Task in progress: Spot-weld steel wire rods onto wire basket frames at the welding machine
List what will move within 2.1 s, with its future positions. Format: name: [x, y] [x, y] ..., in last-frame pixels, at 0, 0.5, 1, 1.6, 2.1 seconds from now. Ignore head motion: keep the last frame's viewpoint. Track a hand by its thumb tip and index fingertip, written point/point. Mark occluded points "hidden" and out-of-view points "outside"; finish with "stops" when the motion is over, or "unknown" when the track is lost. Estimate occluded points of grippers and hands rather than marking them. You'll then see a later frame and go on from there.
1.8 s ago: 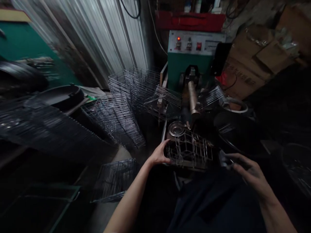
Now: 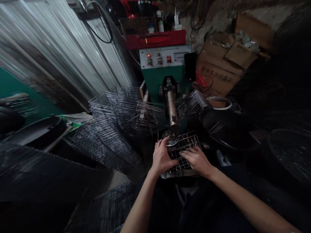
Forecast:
welded wire basket: [181, 151] [180, 150] [177, 143] [177, 139] [175, 134]
left hand: [176, 159]/[170, 140] [175, 153]/[169, 135] [172, 144]/[167, 127] [166, 131]/[161, 123] [154, 123]/[154, 122]
right hand: [188, 158]/[178, 154] [183, 151]/[177, 148] [180, 141]/[182, 138] [190, 121]/[190, 122] [187, 117]/[189, 122]

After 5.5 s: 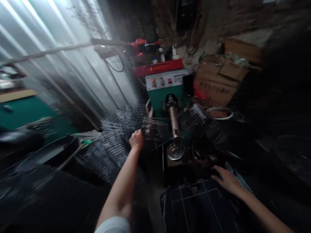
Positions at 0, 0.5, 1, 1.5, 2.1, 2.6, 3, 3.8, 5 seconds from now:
bent wire basket frame: [199, 208] [199, 208] [199, 208] outside outside [205, 220] outside [211, 227] [207, 224]
wire grid panel: hidden [145, 127] [145, 196] hidden hidden hidden hidden [203, 212] [206, 220]
left hand: [141, 134]/[143, 133] [142, 132]/[143, 132] [149, 196]/[147, 188] [178, 224]/[177, 208] outside/[178, 214] [182, 218]/[177, 199] unknown
right hand: [213, 174]/[211, 169] [211, 118]/[208, 116] [229, 132]/[224, 129] [231, 200]/[221, 184] [235, 218]/[224, 196] [227, 204]/[218, 188] [236, 204]/[221, 168] [228, 191]/[219, 174] [235, 220]/[224, 197]

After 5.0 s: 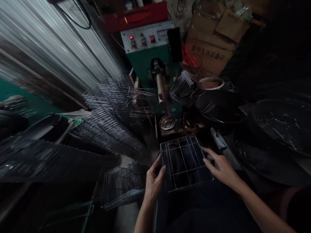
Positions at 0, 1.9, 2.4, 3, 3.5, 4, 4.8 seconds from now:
bent wire basket frame: [185, 163] hidden hidden [198, 162] [188, 167] [187, 167] [183, 176]
rectangular wire rim: hidden [219, 106] [218, 106] [193, 131] [187, 164] [188, 167] hidden
right hand: [204, 158]/[199, 146] [220, 120]/[222, 118] [229, 110]/[228, 108] [248, 138]/[247, 142] [207, 153]/[203, 143] [204, 154]/[200, 146] [206, 166]/[202, 153]

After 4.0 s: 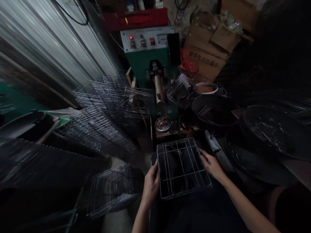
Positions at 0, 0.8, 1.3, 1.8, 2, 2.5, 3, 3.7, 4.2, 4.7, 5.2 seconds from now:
bent wire basket frame: [183, 168] [179, 177] [193, 171] [194, 146] [189, 150] [180, 149] [175, 143] [169, 136] [170, 135] [168, 131] [168, 129]
bunch of short steel rods: hidden hidden hidden hidden [239, 153] [239, 157] [246, 161] [178, 135] [175, 138] [171, 136] [168, 134]
left hand: [161, 167]/[160, 160] [156, 160]/[152, 141] [182, 174]/[190, 144] [185, 149]/[182, 125] [184, 151]/[183, 130] [174, 151]/[170, 132] [170, 150]/[162, 130] [167, 145]/[160, 129] [169, 144]/[163, 128] [169, 141]/[162, 126] [166, 138]/[159, 124]
right hand: [200, 155]/[196, 148] [202, 166]/[198, 154] [234, 150]/[230, 149] [235, 150]/[237, 150] [237, 153]/[238, 154] [236, 157]/[237, 158] [242, 156]/[246, 159] [179, 136]/[179, 135] [178, 137]/[176, 138] [173, 135]/[172, 138] [173, 136]/[167, 135]

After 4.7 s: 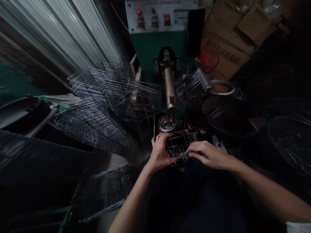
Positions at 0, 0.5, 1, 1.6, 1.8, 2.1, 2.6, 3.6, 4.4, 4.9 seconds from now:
bent wire basket frame: [180, 146] [179, 142] [176, 134] [175, 135] [175, 136] [174, 132] [172, 128] hidden [175, 150] [178, 139]
bunch of short steel rods: [184, 155] [178, 148] [175, 140] [175, 137] [176, 139] [176, 133] [177, 128] [197, 143] [180, 157] [177, 146]
left hand: [178, 157]/[172, 137] [175, 153]/[168, 134] [172, 144]/[165, 125] [172, 141]/[165, 121] [172, 141]/[164, 121] [172, 136]/[164, 117] [171, 131]/[163, 113] unknown
right hand: [187, 154]/[185, 158] [184, 152]/[177, 149] [183, 142]/[174, 140] [179, 138]/[175, 140] [180, 138]/[177, 140] [178, 133]/[176, 134] [177, 128]/[178, 128] [192, 147]/[196, 146] [182, 157]/[179, 158] [184, 149]/[175, 145]

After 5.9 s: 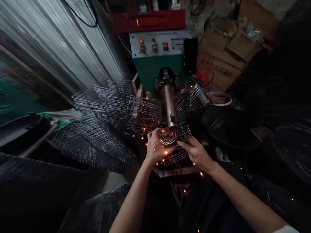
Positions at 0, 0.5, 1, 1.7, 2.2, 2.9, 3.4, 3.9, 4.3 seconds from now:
bent wire basket frame: [174, 145] [172, 140] [176, 161] [181, 158] [180, 152] [175, 147] [174, 139] [173, 140] [182, 168]
bunch of short steel rods: [179, 144] [199, 155] [210, 191] [180, 163] [180, 155] [179, 145] [179, 139] [206, 150] [203, 177]
left hand: [171, 147]/[162, 129] [166, 154]/[149, 129] [159, 174]/[152, 151] [175, 169]/[162, 139] [176, 161]/[163, 134] [173, 149]/[160, 126] [170, 143]/[160, 120] [167, 158]/[155, 138] [167, 180]/[161, 154]
right hand: [185, 147]/[176, 144] [197, 158]/[201, 160] [208, 192]/[196, 184] [187, 167]/[179, 161] [187, 158]/[178, 155] [179, 146]/[180, 145] [180, 138]/[178, 139] [204, 156]/[205, 150] [213, 185]/[201, 177]

